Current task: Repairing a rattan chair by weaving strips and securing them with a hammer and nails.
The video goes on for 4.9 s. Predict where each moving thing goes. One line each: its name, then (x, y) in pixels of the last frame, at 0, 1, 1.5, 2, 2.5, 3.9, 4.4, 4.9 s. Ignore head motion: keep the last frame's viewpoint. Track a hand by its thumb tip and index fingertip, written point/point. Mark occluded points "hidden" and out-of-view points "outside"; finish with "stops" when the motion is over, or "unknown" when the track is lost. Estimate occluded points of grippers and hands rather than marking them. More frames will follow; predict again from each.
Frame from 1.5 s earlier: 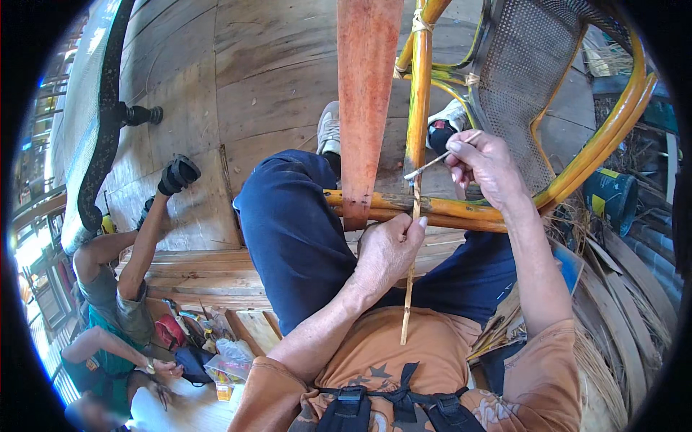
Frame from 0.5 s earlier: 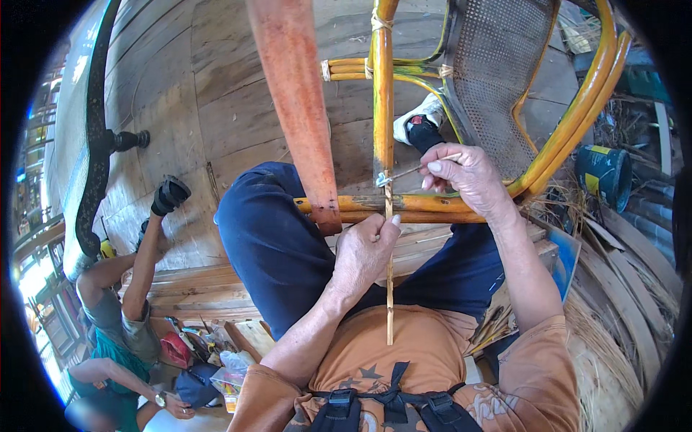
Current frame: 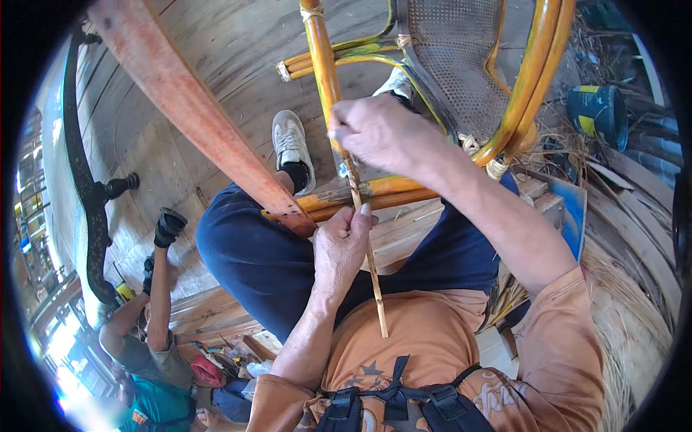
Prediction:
thin glue applicator stick: (339, 149) (533, 214) (533, 219) (563, 220) (358, 156) (355, 146) (371, 131) (383, 126)
short straight rattan strip: (371, 259) (345, 256) (346, 254) (362, 256) stops
left hand: (364, 208)/(367, 222) (338, 199)/(344, 220) (339, 199)/(341, 221) (354, 204)/(362, 214) (363, 205)/(368, 220) stops
right hand: (332, 131)/(343, 133) (535, 214)/(535, 210) (539, 223)/(537, 219) (577, 230)/(573, 222) (365, 140)/(368, 142) (357, 124)/(361, 135) (370, 117)/(373, 129) (376, 113)/(378, 126)

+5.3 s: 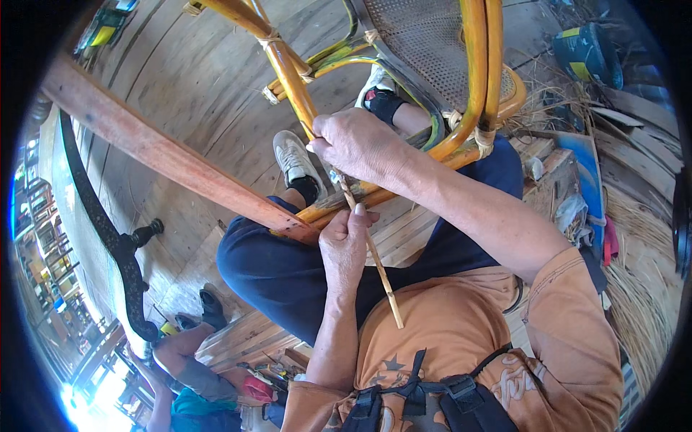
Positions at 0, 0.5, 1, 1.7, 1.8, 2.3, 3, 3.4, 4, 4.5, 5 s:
thin glue applicator stick: (328, 162) (338, 146) (349, 165) (362, 150) (361, 152) (361, 141) (357, 145) (354, 132) (337, 135) (460, 129) (545, 174)
short straight rattan strip: (375, 256) (386, 249) (392, 246) (384, 249) (383, 250) (378, 254) (374, 258) (372, 255) (370, 255) (376, 266) (371, 262)
left hand: (359, 207)/(369, 218) (367, 204)/(375, 216) (370, 203)/(379, 215) (366, 203)/(376, 216) (365, 204)/(375, 217) (362, 206)/(371, 219) (357, 208)/(366, 225) (354, 208)/(363, 226) (352, 210)/(362, 227) (349, 210)/(360, 224) (338, 208)/(350, 224)
right hand: (311, 144)/(326, 142) (333, 144)/(340, 148) (358, 163)/(351, 158) (372, 144)/(367, 142) (372, 144)/(369, 143) (363, 121)/(366, 125) (357, 133)/(360, 142) (351, 128)/(352, 139) (335, 127)/(341, 136) (489, 107)/(478, 107) (550, 176)/(549, 172)

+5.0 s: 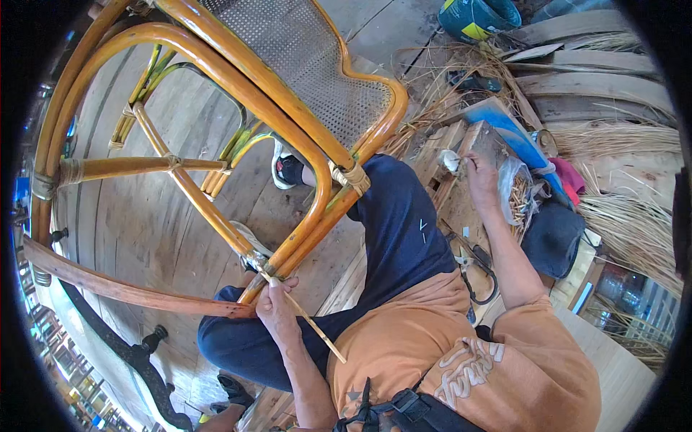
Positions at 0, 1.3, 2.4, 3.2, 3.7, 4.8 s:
thin glue applicator stick: (463, 159) (265, 219) (453, 123) hidden hidden hidden
left hand: (271, 281)/(288, 289) (286, 274)/(302, 283) (209, 408)/(232, 379) outside/(382, 431) (372, 316)/(401, 296) (439, 247)/(437, 246)
right hand: (468, 158)/(467, 154) (261, 210)/(265, 212) (461, 119)/(455, 117) (495, 197)/(494, 196) (486, 240)/(485, 238) (477, 228)/(475, 228)

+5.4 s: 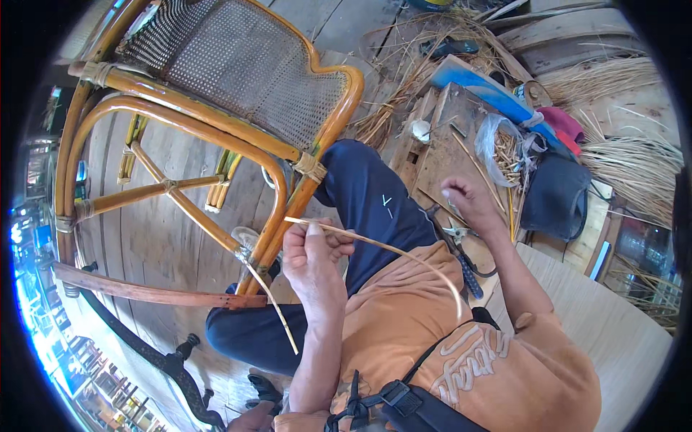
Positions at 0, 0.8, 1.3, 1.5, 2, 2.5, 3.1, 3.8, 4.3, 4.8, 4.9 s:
long curved rattan strip: (395, 249) (368, 233) (350, 225) (333, 216) (364, 213) (339, 209) (328, 222) (308, 307) (307, 326) (308, 326) (311, 319)
rattan rocking chair: (205, 127) (205, 127) (205, 127) (205, 127) (205, 127) (205, 127) (205, 127) (181, 129) (180, 128) (180, 125) (182, 119)
left hand: (316, 225)/(325, 224) (303, 224)/(306, 223) (285, 221)/(294, 221) (259, 227)/(269, 227) (348, 268)/(369, 275) (343, 220)/(334, 210) (323, 230)/(323, 220) (261, 250)/(265, 252) (260, 264)/(263, 266) (262, 263)/(264, 263) (251, 259)/(254, 259)
right hand: (443, 195)/(439, 193) (400, 215)/(392, 210) (435, 206)/(431, 201) (421, 225)/(416, 212) (444, 164)/(439, 162) (354, 203)/(346, 195) (333, 215)/(332, 188) (228, 155)/(238, 129) (224, 162)/(240, 128) (231, 154)/(241, 129) (233, 146)/(241, 120)

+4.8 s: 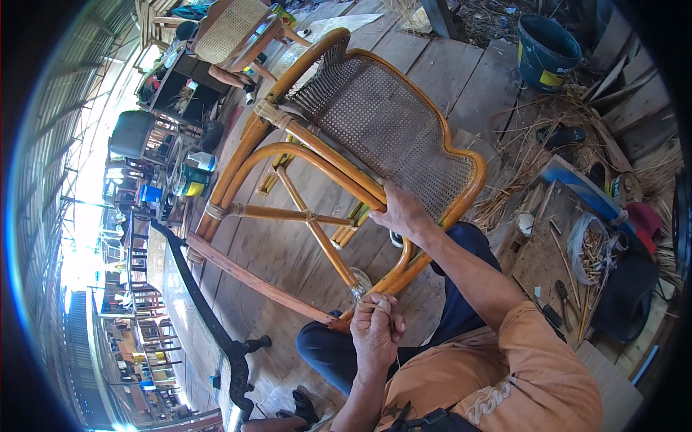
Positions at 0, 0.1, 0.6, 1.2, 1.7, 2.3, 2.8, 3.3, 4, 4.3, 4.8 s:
long curved rattan strip: (396, 354) (400, 350) (367, 279) (420, 289) (420, 295) (438, 319) stops
small nail: hidden hidden hidden hidden hidden (371, 274) (391, 272) (393, 273) hidden hidden hidden
rattan rocking chair: (332, 172) (336, 169) (363, 207) stops
left hand: (382, 301)/(383, 302) (374, 296)/(376, 296) (351, 273)/(354, 274) (368, 277)/(368, 274) (389, 281)/(388, 275) (367, 277)/(370, 275) (389, 277)/(390, 275) (389, 278)/(392, 276) (389, 283)/(390, 278) (386, 277)/(389, 274) (391, 280)/(394, 277)
right hand: (375, 213)/(386, 195) (379, 208)/(388, 189) (383, 291)/(381, 283) (426, 289)/(431, 298) (421, 293)/(423, 293) (410, 289)/(411, 296) (408, 289)/(407, 295) (410, 291)/(410, 287) (406, 293)/(408, 291) (402, 286)/(407, 294) (399, 284)/(407, 296)

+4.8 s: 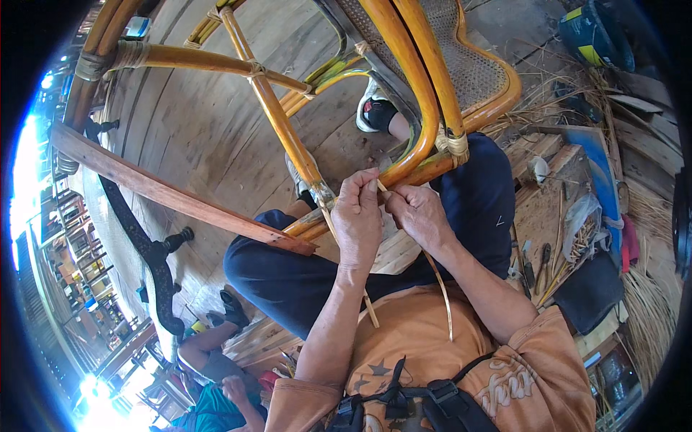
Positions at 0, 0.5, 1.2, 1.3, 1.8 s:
long curved rattan strip: (428, 257) (427, 257) (404, 268) (418, 266) (431, 263)
hammer with dark handle: hidden hidden (492, 320) (490, 310) (473, 236)
left hand: (372, 184)/(376, 179) (371, 188)/(373, 178) (362, 184)/(362, 176) (370, 185)/(369, 177) (380, 184)/(376, 177)
right hand: (383, 192)/(390, 210) (430, 202)/(428, 204) (501, 274)/(503, 269) (504, 276)/(506, 270) (482, 255)/(477, 252)

